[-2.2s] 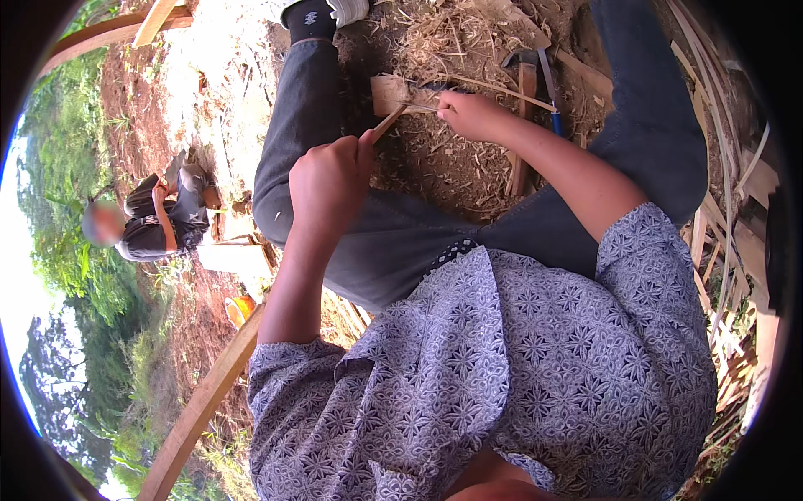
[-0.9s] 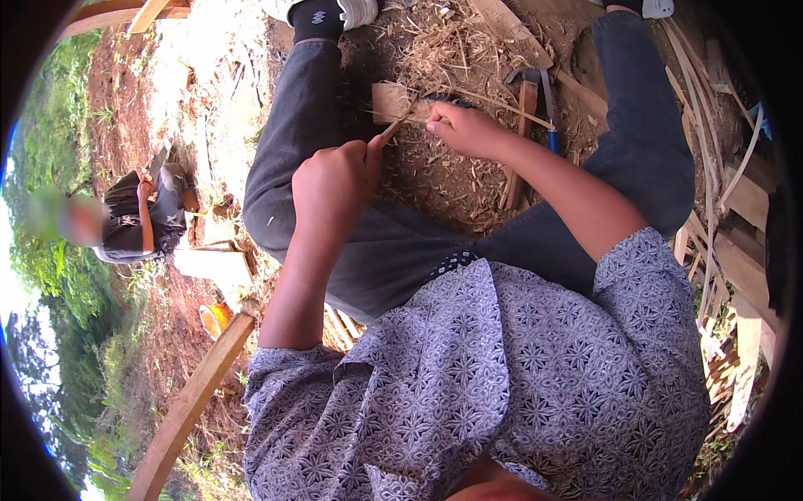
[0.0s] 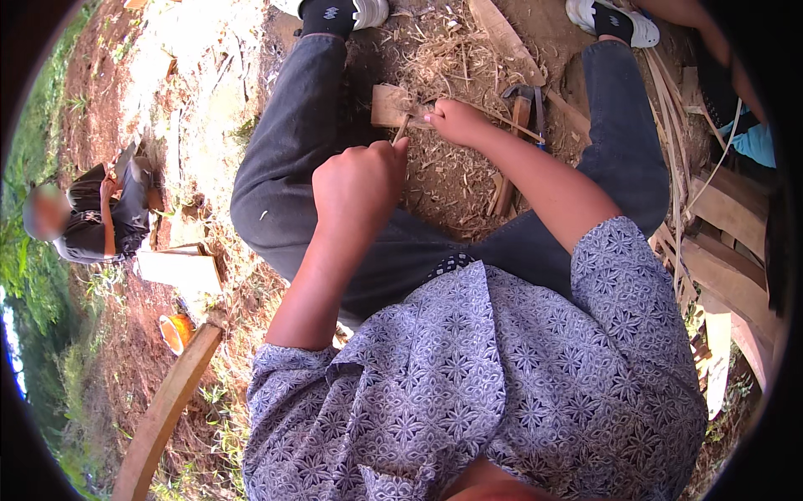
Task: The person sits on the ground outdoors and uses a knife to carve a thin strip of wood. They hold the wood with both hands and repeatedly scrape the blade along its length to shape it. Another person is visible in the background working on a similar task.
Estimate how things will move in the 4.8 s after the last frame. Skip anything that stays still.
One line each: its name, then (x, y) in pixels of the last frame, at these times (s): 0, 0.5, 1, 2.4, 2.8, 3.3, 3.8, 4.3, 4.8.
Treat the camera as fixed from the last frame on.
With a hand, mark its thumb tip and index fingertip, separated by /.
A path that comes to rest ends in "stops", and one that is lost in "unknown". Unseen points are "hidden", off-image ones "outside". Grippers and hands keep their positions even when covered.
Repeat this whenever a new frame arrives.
carving knife: (422, 116) (414, 114) (396, 124) (414, 122) (413, 122) (402, 124) (387, 131) (420, 119) (414, 116)
left hand: (402, 142)/(378, 172) (412, 158)/(388, 186) (400, 158)/(379, 185) (397, 155)/(376, 183) (398, 148)/(375, 176) (387, 145)/(364, 173) (394, 145)/(370, 176) (397, 148)/(372, 176) (402, 139)/(377, 170)
right hand: (424, 116)/(442, 121) (420, 115)/(438, 119) (409, 124)/(431, 126) (420, 126)/(437, 130) (416, 126)/(434, 130) (413, 124)/(433, 129) (409, 129)/(434, 131) (420, 121)/(443, 125) (423, 111)/(444, 115)

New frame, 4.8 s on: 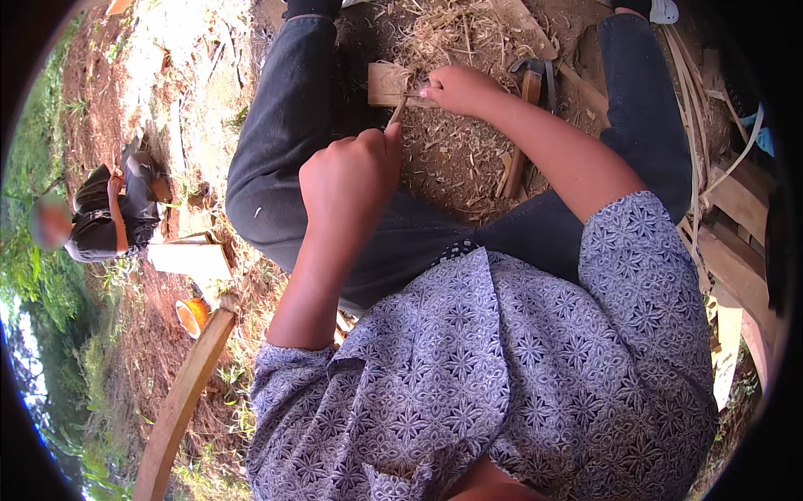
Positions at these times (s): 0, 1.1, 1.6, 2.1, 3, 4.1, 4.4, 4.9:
carving knife: (414, 95) (411, 101) (393, 111) (402, 114) (402, 118) (427, 96) (400, 108) (405, 105)
short thin wooden stick: (398, 111) (387, 117) (383, 119) (389, 121) (391, 122) (402, 111) (389, 118) (392, 118)
left hand: (395, 127)/(370, 161) (379, 128)/(358, 164) (375, 132)/(355, 167) (386, 139)/(362, 171) (392, 140)/(367, 172) (390, 118)/(370, 156) (380, 122)/(363, 159) (375, 121)/(358, 158)
right hand: (423, 89)/(446, 92) (419, 101)/(447, 103) (412, 104)/(439, 102) (416, 108)/(448, 105) (421, 109)/(451, 107) (432, 97)/(457, 101) (418, 103)/(449, 104) (415, 103)/(446, 103)

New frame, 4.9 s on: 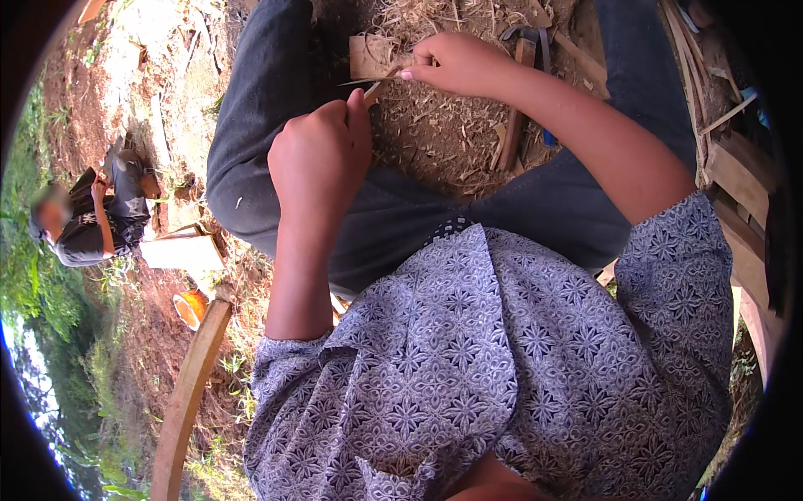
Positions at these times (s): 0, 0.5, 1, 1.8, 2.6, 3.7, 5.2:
carving knife: (389, 78) (409, 69) (407, 66) (373, 91) (381, 90) (419, 72) (399, 82)
short thin wooden stick: (374, 91) (366, 95) (384, 86) (361, 107) (374, 93) (398, 100) (385, 97)
left hand: (355, 95)/(339, 136) (346, 101)/(333, 140) (365, 95)/(347, 136) (344, 123)/(322, 160) (369, 111)/(338, 147) (399, 119)/(364, 150) (369, 101)/(347, 143)
right hand: (400, 75)/(434, 73) (414, 71)/(446, 72) (416, 63)/(442, 62) (391, 85)/(424, 84) (403, 81)/(438, 79) (421, 74)/(449, 77) (415, 83)/(448, 86)

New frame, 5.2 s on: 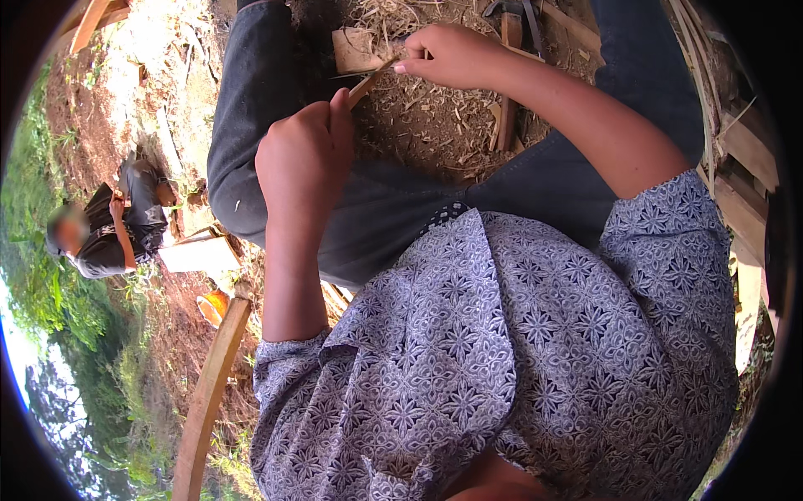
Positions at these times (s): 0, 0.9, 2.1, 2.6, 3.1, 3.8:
carving knife: (384, 70) (366, 91) (385, 75) (407, 65) (400, 75) (374, 84)
short thin wooden stick: (363, 88) (369, 85) (367, 84) (378, 76) (375, 74) (382, 76)
left hand: (346, 94)/(331, 138) (357, 97)/(337, 138) (352, 89)/(332, 132) (363, 93)/(339, 137) (351, 91)/(330, 132) (375, 95)/(347, 137)
right hand: (400, 70)/(434, 69) (386, 89)/(419, 85) (394, 85)/(424, 86) (410, 75)/(437, 78) (409, 82)/(436, 84) (400, 79)/(428, 82)

